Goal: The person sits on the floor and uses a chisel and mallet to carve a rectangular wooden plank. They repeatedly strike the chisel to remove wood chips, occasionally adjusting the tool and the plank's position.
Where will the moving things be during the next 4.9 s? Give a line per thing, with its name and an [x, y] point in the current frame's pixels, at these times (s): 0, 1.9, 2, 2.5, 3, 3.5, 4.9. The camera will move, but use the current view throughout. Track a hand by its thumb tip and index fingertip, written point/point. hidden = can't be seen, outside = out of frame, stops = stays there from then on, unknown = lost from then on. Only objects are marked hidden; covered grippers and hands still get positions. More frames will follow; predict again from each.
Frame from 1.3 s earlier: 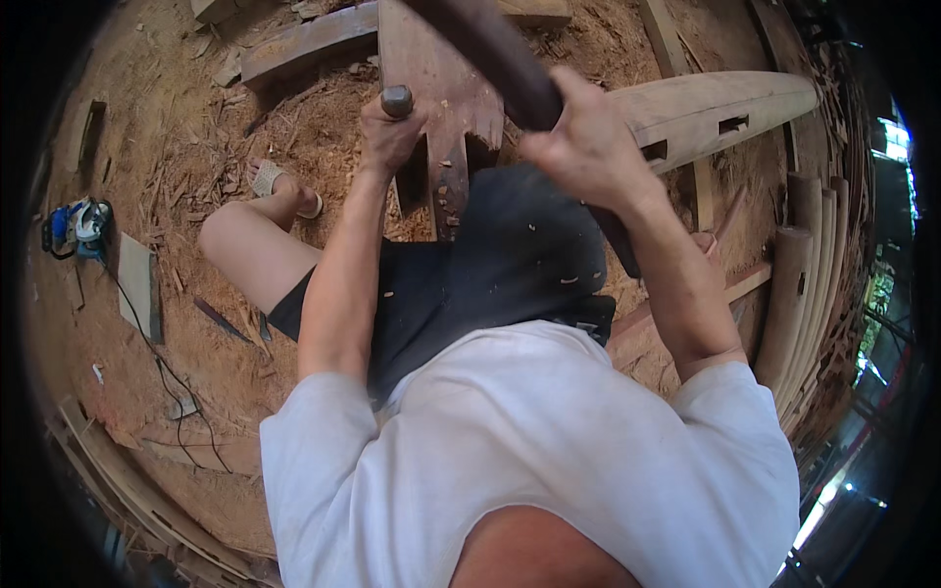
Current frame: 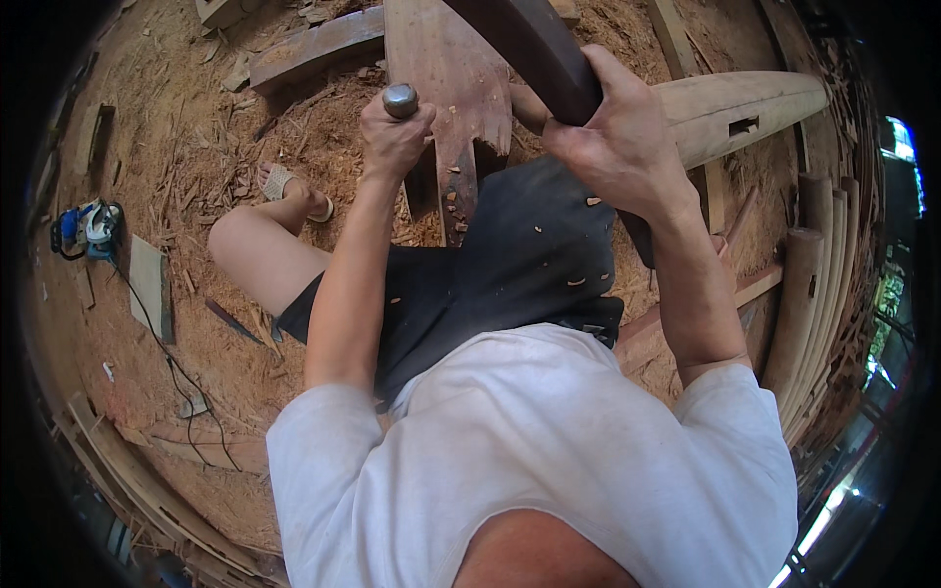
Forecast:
long curved dark wooden mallet: [566, 81] [483, 120] [496, 115] [525, 102] [488, 122] [497, 129] [524, 151]
narrow chisel with metal-capped handle: [400, 118] [406, 139] [406, 140] [405, 131] [407, 130] [415, 128] [407, 137]
left hand: [431, 105]/[419, 106] [434, 121]/[426, 122] [433, 124]/[425, 127] [428, 123]/[420, 127] [434, 121]/[426, 117] [438, 124]/[433, 121] [425, 129]/[418, 124]
right hand: [556, 131]/[558, 75] [517, 179]/[527, 140] [520, 171]/[531, 129] [539, 144]/[545, 114] [534, 169]/[537, 134] [534, 181]/[539, 152] [557, 206]/[562, 175]

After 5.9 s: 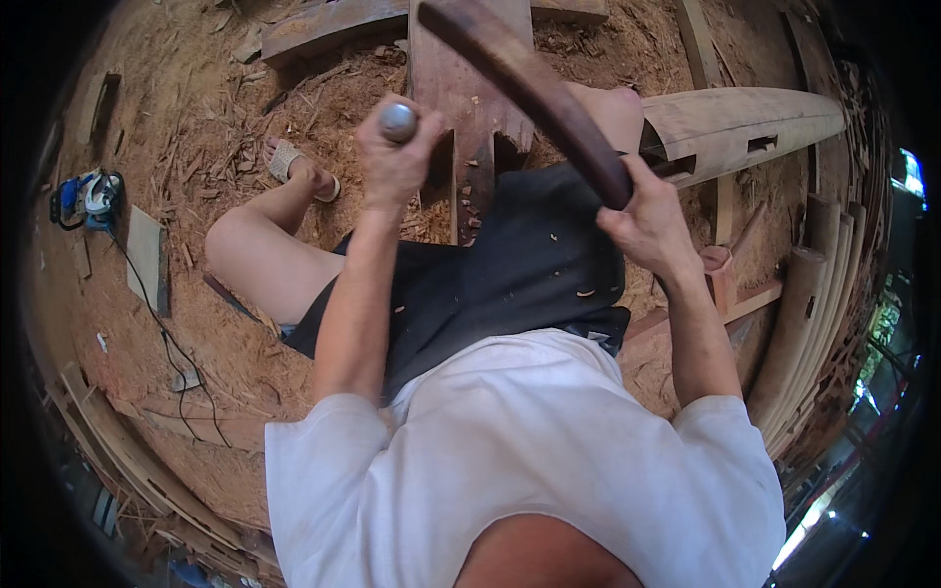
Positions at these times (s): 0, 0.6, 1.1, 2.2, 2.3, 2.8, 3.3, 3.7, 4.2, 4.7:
long curved dark wooden mallet: [573, 132] [597, 102] [598, 86] [619, 90] [626, 85] [489, 133] [592, 64] [486, 106] [473, 80] [490, 58]
narrow chisel with metal-capped handle: [398, 132] [316, 37] [337, 2] [434, 113] [430, 111] [436, 145] [435, 114] [434, 122] [447, 114] [458, 104]
left hand: [435, 114]/[422, 119] [271, 21]/[269, 9] outside [466, 104]/[451, 108] [463, 103]/[448, 104] [465, 130]/[456, 111] [460, 112]/[450, 111] [457, 121]/[452, 112] [455, 109]/[453, 104] [477, 97]/[468, 94]
right hand: [608, 211]/[614, 174] [629, 183]/[638, 157] [635, 162]/[641, 135] [620, 158]/[625, 128] [618, 142]/[624, 107] [544, 176]/[533, 135] [583, 114]/[583, 70] [531, 164]/[530, 124] [542, 153]/[536, 109] [557, 128]/[562, 101]

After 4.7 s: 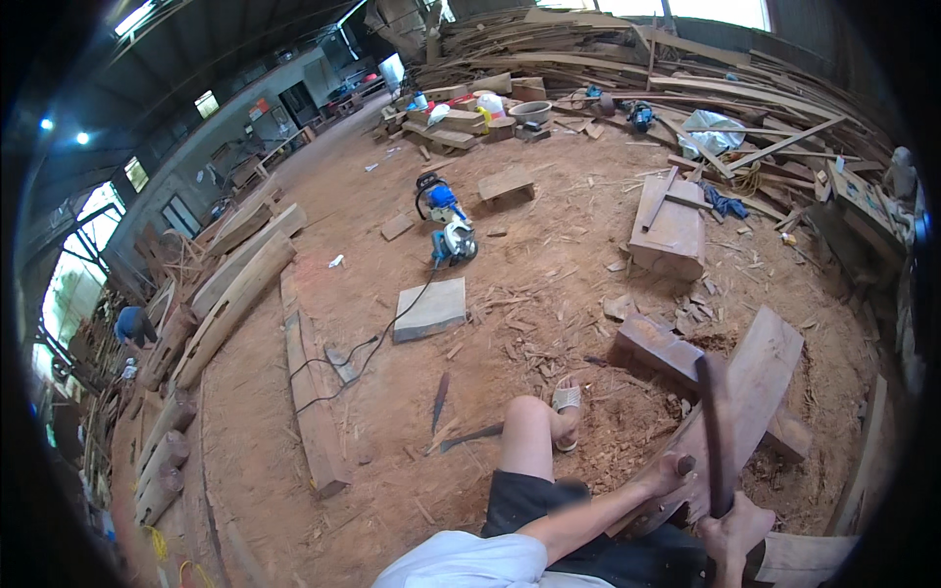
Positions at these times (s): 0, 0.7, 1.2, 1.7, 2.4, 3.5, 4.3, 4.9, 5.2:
long curved dark wooden mallet: [719, 456] [702, 460] [698, 484] [738, 491] [731, 497] [736, 509] [801, 477] [690, 487] [743, 479]
narrow chisel with metal-capped handle: [678, 469] [675, 466] [667, 463] [679, 454] [683, 451] [689, 441] [684, 457] [663, 469] [670, 471]
left hand: [691, 473]/[688, 467] [692, 468]/[693, 463] [677, 470]/[676, 463] [691, 462]/[682, 462] [696, 459]/[687, 457] [702, 461]/[699, 437] [690, 474]/[688, 464] [677, 479]/[684, 469] [674, 485]/[678, 477]
right hand: [714, 516]/[729, 502] [697, 522]/[721, 504] [687, 543]/[707, 523] [718, 556]/[738, 537] [714, 557]/[735, 546] [720, 564]/[744, 541] [763, 505]/[782, 490] [687, 530]/[709, 500] [717, 511]/[739, 486]

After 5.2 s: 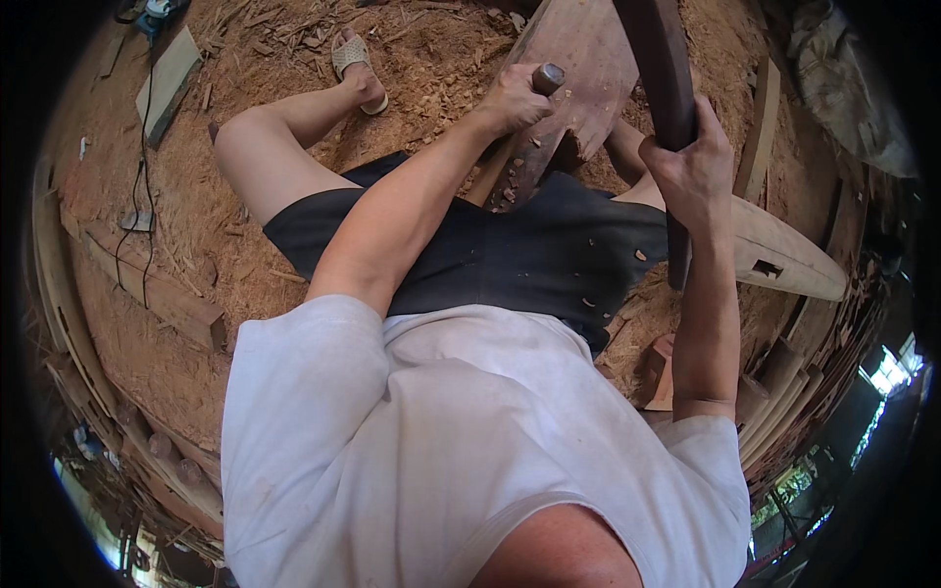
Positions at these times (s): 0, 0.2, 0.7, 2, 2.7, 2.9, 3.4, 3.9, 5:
long curved dark wooden mallet: [669, 96] [585, 94] [594, 95] [641, 116] [680, 128] [683, 128] [681, 86] [668, 94] [680, 127]
narrow chisel with metal-capped handle: [535, 88] [531, 84] [539, 86] [457, 18] [252, 165] [255, 163] [262, 157] stops
wide flared-blade chisel: [264, 158] [264, 158] [264, 158] [264, 158] [264, 158] [264, 158] [264, 158] [275, 116] outside
left hand: [549, 106]/[550, 96] [547, 98]/[547, 92] [550, 102]/[552, 92] [476, 51]/[478, 32] [275, 126]/[266, 120] [337, 168]/[327, 159] [344, 146]/[326, 136] [353, 66]/[338, 53] outside
right hand: [641, 140]/[662, 106] [614, 156]/[625, 117] [625, 166]/[633, 135] [658, 188]/[664, 142] [681, 207]/[691, 180] [686, 206]/[694, 176] [698, 171]/[700, 141] [694, 166]/[697, 138] [679, 207]/[690, 189]

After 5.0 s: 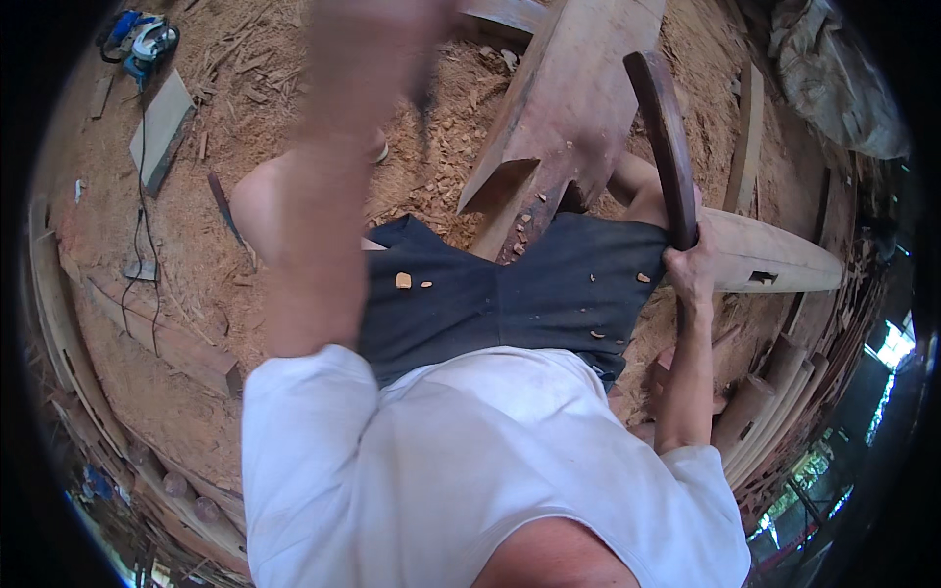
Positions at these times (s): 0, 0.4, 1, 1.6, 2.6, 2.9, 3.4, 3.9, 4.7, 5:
long curved dark wooden mallet: [673, 169] [750, 182] [665, 122] [652, 122] [605, 154] [662, 121] [591, 154] [583, 150] [684, 118] [603, 178]
wide flared-blade chisel: [422, 88] [541, 171] [510, 158] [509, 154] [519, 167] [522, 169] [511, 171] [505, 172] [506, 177] [513, 180]
left hand: outside [652, 167]/[638, 148] [604, 153]/[599, 145] [598, 149]/[585, 146] [589, 165]/[582, 161] [593, 167]/[581, 158] [579, 171]/[570, 161] [575, 165]/[567, 163] [583, 170]/[569, 164] [575, 175]/[569, 166]
right hand: [675, 247]/[684, 228] [710, 253]/[726, 235] [669, 227]/[674, 193] [657, 222]/[659, 180] [643, 226]/[646, 192] [653, 223]/[661, 194] [613, 224]/[611, 184] [615, 223]/[617, 184] [654, 230]/[664, 192] [619, 254]/[629, 218]

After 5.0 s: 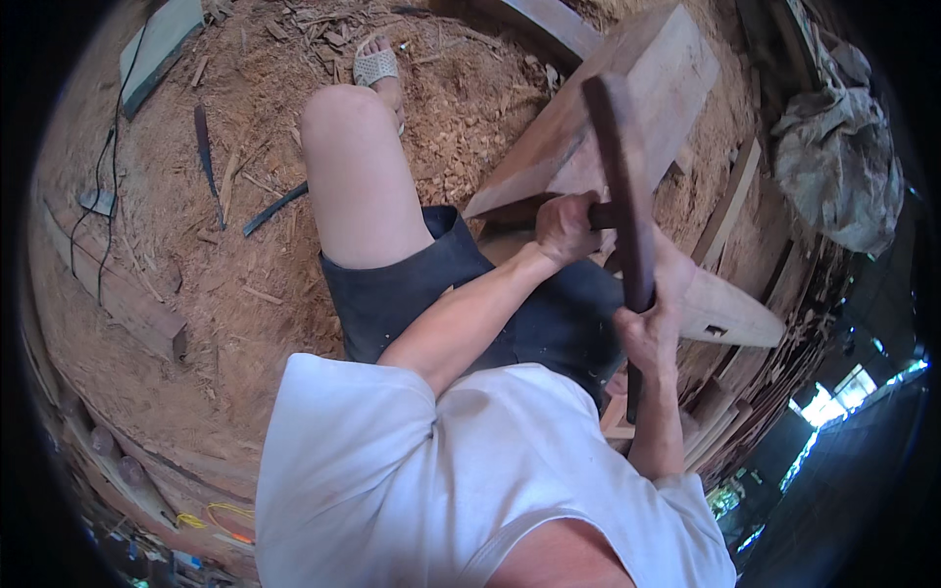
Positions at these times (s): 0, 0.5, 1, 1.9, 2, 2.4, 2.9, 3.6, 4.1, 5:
long curved dark wooden mallet: [634, 235] [640, 269] [679, 274] [706, 232] [706, 228] [699, 231] [668, 243] [667, 277] [746, 332] [629, 212]
narrow chisel with metal-capped handle: [294, 194] [294, 194] [294, 194] [294, 194] [294, 194] [298, 179] [317, 62] [767, 310] [730, 304] [709, 275]
wide flared-blade chisel: [566, 220] [608, 240] [448, 154] [286, 96] [289, 91] [304, 94] [304, 94] hidden hidden hidden
right hand: [631, 306]/[646, 276] [633, 332]/[647, 314] [645, 312]/[652, 303] [670, 301]/[680, 282] [671, 300]/[680, 281] [674, 300]/[685, 284] [649, 306]/[663, 292] [635, 323]/[644, 312] [720, 327]/[738, 316] [621, 276]/[638, 256]

